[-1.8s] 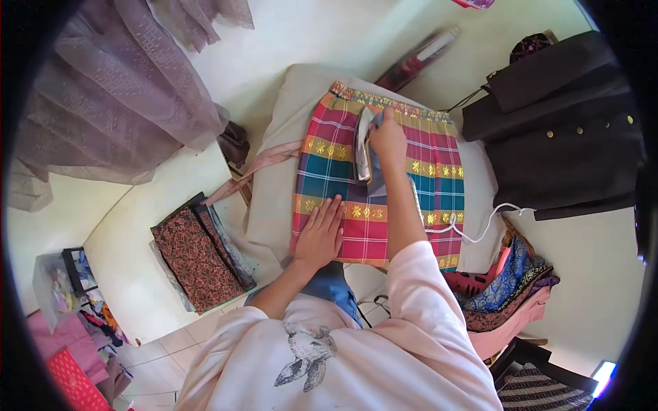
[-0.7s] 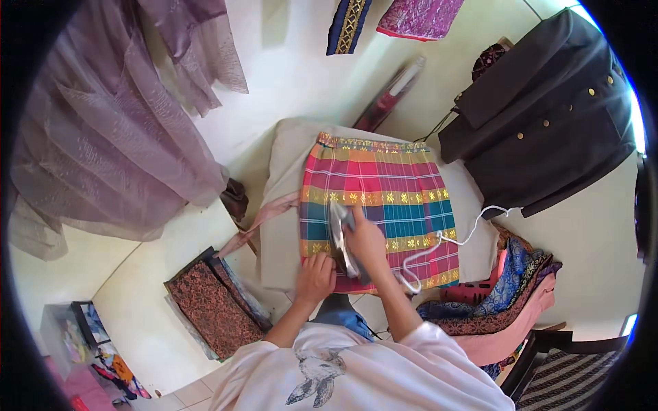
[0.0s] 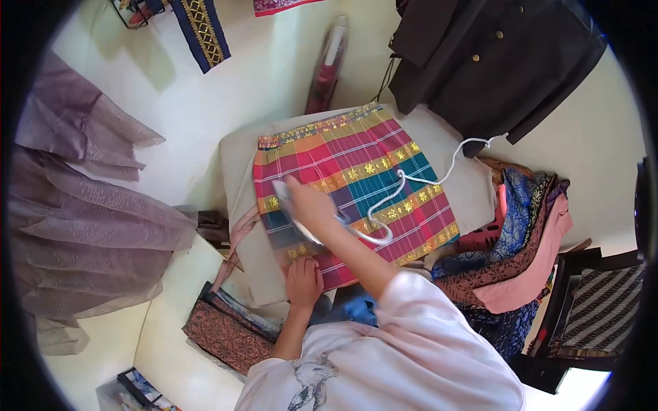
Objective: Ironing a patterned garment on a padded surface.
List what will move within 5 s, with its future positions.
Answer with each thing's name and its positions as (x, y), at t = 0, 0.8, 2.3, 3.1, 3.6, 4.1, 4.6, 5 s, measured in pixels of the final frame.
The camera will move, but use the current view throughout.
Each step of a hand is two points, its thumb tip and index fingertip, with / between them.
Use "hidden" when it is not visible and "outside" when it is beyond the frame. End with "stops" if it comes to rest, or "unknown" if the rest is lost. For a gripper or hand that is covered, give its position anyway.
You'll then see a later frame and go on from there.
blue and silver corded iron: (295, 215) (368, 173) (409, 156) (444, 137) (454, 142) (466, 149) stops
left hand: (317, 269)/(315, 266) (365, 236)/(357, 217) unknown
right hand: (289, 198)/(292, 184) (362, 160)/(362, 145) (403, 142)/(406, 132) (449, 123)/(457, 116) (454, 152)/(462, 151) (456, 189)/(469, 180) (428, 206)/(438, 194) (438, 206)/(445, 202)

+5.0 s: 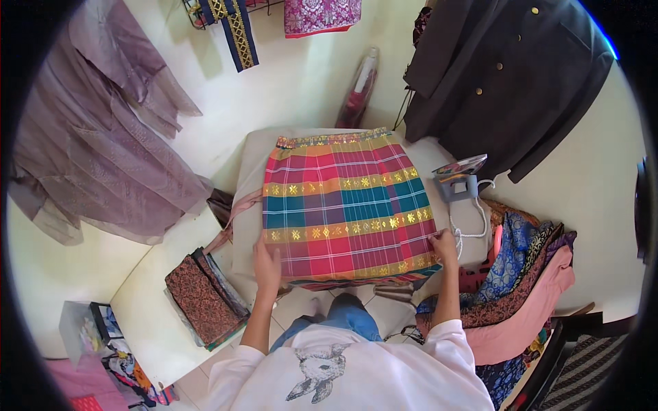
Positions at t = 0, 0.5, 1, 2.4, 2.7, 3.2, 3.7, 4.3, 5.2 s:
blue and silver corded iron: (459, 177) (459, 177) (459, 177) (459, 177) (459, 177) (459, 177) (459, 177) (459, 169) (363, 169)
multicolored plaid skirt with gold bands: (347, 206) (349, 208) (353, 215) (362, 226) (336, 208) stops
left hand: (278, 248)/(264, 233) (269, 248)/(266, 241) (274, 265)/(275, 256) (187, 183)/(176, 175) (238, 158)/(235, 155) (314, 185)/(305, 163) (324, 198)/(317, 179) (363, 223)/(358, 201) (343, 230)/(335, 208)
right hand: (432, 237)/(440, 235) (447, 224)/(442, 222) (444, 243)/(442, 241) (480, 185)/(494, 161) (427, 162)/(435, 142) (366, 189)/(373, 172) (429, 208)/(444, 199) (462, 178)/(463, 181) (361, 153)/(375, 151)

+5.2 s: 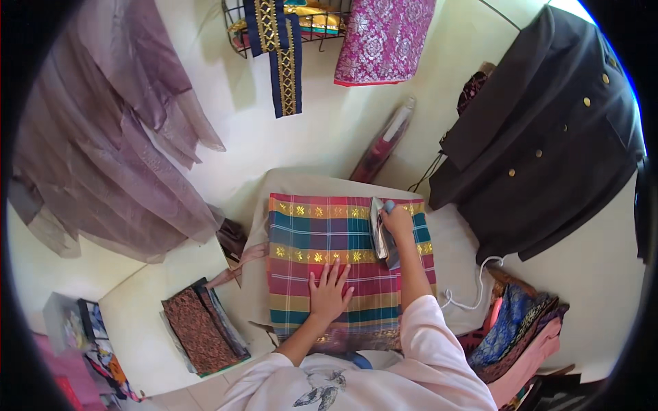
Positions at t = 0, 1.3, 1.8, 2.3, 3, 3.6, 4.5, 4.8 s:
blue and silver corded iron: (382, 233) (413, 286) (408, 252) (376, 247) (417, 316) (428, 264) (379, 245) (349, 307)
left hand: (353, 290)/(349, 267) (342, 279)/(329, 259) (343, 278)/(332, 258) (317, 280)/(311, 259) (368, 302)/(380, 283) (392, 339)/(404, 334) (345, 292)/(342, 269) (309, 284)/(304, 262)
right hand: (381, 213)/(395, 212) (406, 275)/(415, 277) (408, 234)/(414, 225) (371, 241)/(384, 234) (425, 302)/(442, 297) (428, 249)/(440, 245) (381, 224)/(394, 217) (357, 291)/(373, 282)

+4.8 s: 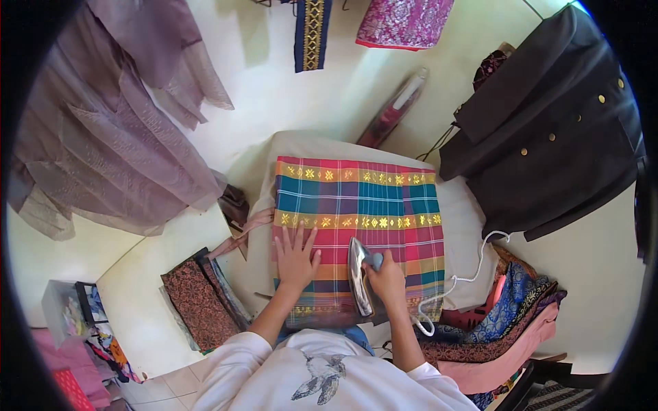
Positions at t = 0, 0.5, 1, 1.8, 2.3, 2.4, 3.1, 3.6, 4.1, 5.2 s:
blue and silver corded iron: (364, 277) (344, 197) (307, 228) (290, 221) (327, 256) (337, 268) (347, 226) (371, 218) (406, 252) (420, 229)
left hand: (319, 252)/(315, 228) (319, 254)/(307, 228) (299, 262)/(283, 236) (305, 262)/(278, 238) (302, 257)/(277, 232) (300, 257)/(279, 234) (313, 256)/(315, 234) (351, 260)/(343, 236) (372, 261)/(358, 237) (373, 262)/(372, 240)
right hand: (370, 260)/(385, 252) (345, 171)/(357, 167) (305, 210)/(320, 200) (290, 202)/(304, 193) (327, 244)/(343, 232) (336, 253)/(352, 243) (349, 211)/(359, 203) (379, 204)/(385, 199) (405, 240)/(417, 232) (425, 215)/(435, 209)

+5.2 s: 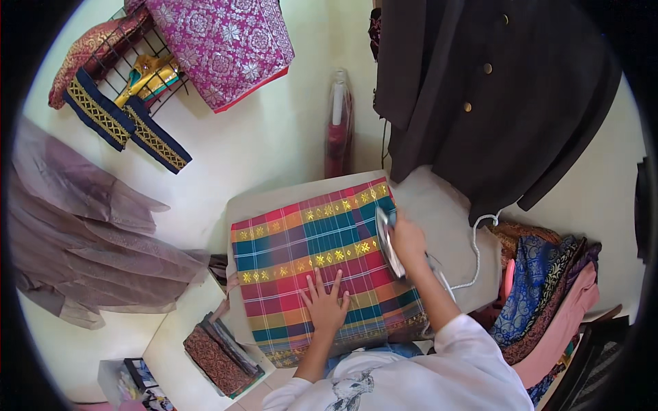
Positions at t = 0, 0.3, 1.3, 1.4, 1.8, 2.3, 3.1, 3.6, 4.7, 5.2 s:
blue and silver corded iron: (391, 242) (388, 199) (394, 277) (409, 286) (440, 278) (375, 262) (337, 281) (306, 232) (266, 290) (257, 261)
right hand: (391, 227)/(401, 215) (388, 180)/(397, 172) (389, 264)/(401, 249) (405, 270)/(419, 254) (443, 262)/(459, 248) (375, 251)/(386, 237) (334, 265)/(348, 251) (298, 210)/(308, 199) (261, 281)/(271, 271) (249, 246)/(255, 235)

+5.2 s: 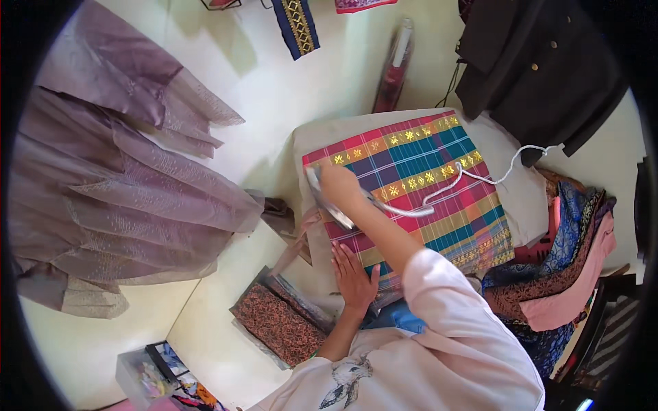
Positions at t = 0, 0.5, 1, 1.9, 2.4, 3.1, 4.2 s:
blue and silver corded iron: (329, 197) (377, 179) (438, 232) (473, 204) (451, 158) (452, 140) (418, 192)
left hand: (378, 264)/(343, 246) (372, 264)/(359, 239) (396, 243)/(380, 219) unknown
right hand: (320, 181)/(328, 167) (375, 158)/(382, 148) (438, 224)/(447, 211) (473, 195)/(477, 184) (452, 139)/(455, 131) (452, 121)/(459, 115) (413, 170)/(424, 159)

